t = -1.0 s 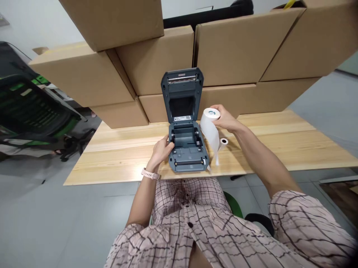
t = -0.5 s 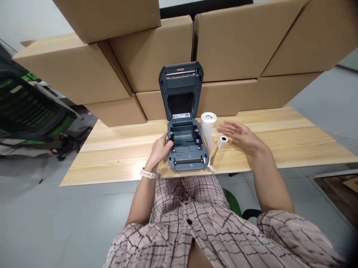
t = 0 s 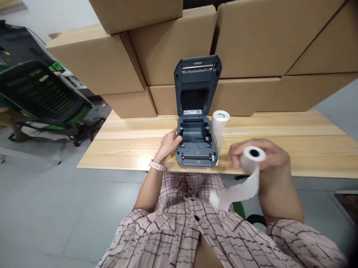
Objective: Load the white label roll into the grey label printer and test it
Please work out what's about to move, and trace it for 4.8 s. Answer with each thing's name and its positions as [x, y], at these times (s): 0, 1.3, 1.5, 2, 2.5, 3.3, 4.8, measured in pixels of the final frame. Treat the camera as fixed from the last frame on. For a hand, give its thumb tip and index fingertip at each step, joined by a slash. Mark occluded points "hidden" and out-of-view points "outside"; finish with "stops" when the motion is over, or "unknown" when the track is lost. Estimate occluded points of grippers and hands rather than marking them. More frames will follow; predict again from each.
small white paper roll: [252, 159] [196, 141] [195, 141] [195, 141] [195, 141] [195, 142] hidden
grey label printer lid: [196, 85] [196, 85] [196, 85] [196, 85] [196, 85] [196, 85] [196, 137]
left hand: [179, 138]/[183, 132] [184, 136]/[183, 129] [184, 136]/[183, 130] [186, 135]/[183, 129] [186, 136]/[180, 128] [180, 165]/[184, 147] [180, 169]/[188, 173]
right hand: [246, 163]/[222, 153] [195, 159]/[185, 150] [195, 162]/[184, 153] [196, 162]/[184, 155] [191, 168]/[183, 159] [232, 93]/[230, 74] [209, 150]/[207, 143]

